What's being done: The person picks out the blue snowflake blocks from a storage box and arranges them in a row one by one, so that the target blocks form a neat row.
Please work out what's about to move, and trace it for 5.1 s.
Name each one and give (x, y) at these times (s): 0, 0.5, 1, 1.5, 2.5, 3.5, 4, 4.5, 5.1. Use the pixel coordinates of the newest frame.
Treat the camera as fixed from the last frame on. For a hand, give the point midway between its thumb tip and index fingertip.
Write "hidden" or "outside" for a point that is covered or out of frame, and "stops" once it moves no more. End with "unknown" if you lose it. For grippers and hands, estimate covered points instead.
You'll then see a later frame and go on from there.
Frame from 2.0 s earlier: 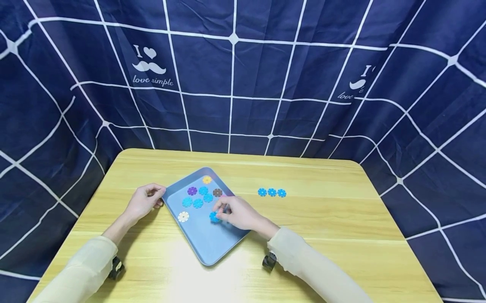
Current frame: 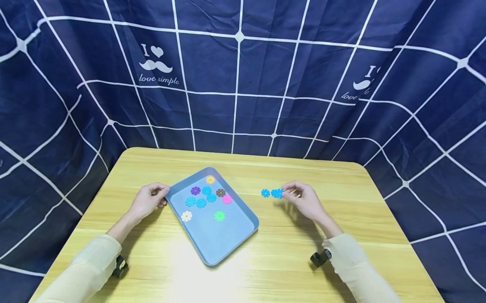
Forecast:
blue snowflake block: (279, 194) (291, 192) (295, 194) (296, 194) (294, 195) hidden hidden (295, 196) (295, 196)
right hand: (290, 192) (301, 191) (306, 191) (306, 192) (305, 193) (295, 189) (269, 184) (238, 186) (221, 193)

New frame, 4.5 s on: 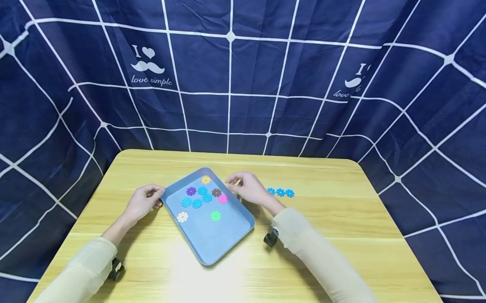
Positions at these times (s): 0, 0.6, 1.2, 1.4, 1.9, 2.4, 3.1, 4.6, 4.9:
blue snowflake block: (207, 198) (207, 198) (207, 198) (207, 199) (207, 203) (208, 204) (206, 211) (227, 212) (236, 211)
right hand: (234, 186) (217, 193) (212, 199) (212, 200) (210, 204) (210, 206) (211, 210) (236, 212) (245, 211)

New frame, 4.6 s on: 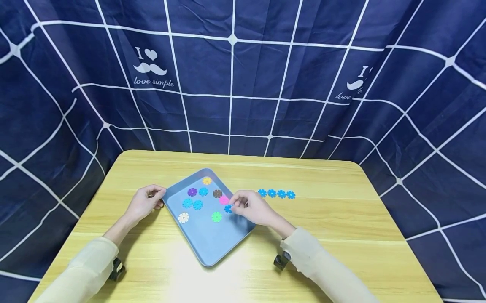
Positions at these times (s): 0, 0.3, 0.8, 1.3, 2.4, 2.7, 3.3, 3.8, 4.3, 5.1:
blue snowflake block: (229, 209) (237, 208) (256, 202) (274, 199) (300, 194) stops
right hand: (238, 209) (246, 207) (266, 202) (285, 199) (311, 192) (311, 193) (311, 193) (312, 194) (311, 195) (289, 191)

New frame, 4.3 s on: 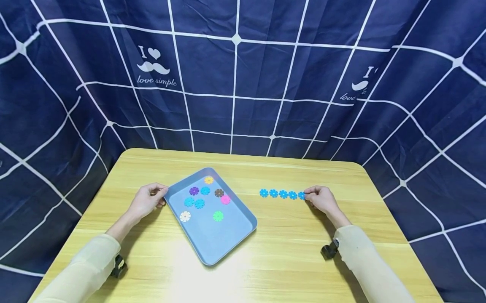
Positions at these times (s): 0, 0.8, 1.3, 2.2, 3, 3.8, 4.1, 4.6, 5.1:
right hand: (313, 196) (291, 192) (259, 187) (217, 188) (209, 192) (209, 195) (207, 193) (208, 197) (208, 198)

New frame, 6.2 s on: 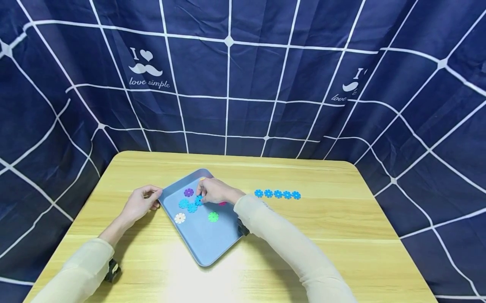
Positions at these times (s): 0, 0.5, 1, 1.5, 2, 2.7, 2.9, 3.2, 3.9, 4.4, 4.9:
blue snowflake block: (198, 200) (197, 199) (207, 196) (220, 198) (236, 198) (264, 195) (275, 194) (288, 192) (301, 193) (305, 195) (305, 195)
right hand: (206, 200) (206, 199) (216, 197) (230, 198) (246, 199) (275, 196) (286, 195) (298, 194) (312, 194) stops

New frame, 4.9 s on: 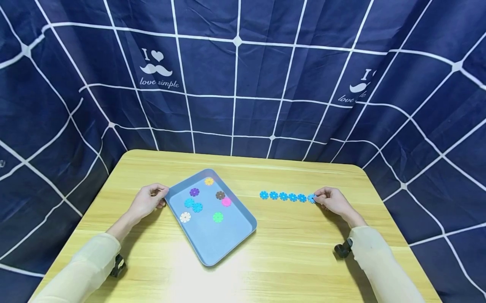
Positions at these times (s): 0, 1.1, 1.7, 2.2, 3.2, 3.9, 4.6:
right hand: (322, 198) (299, 190) (261, 184) (231, 186) (203, 200) (201, 208) (203, 209)

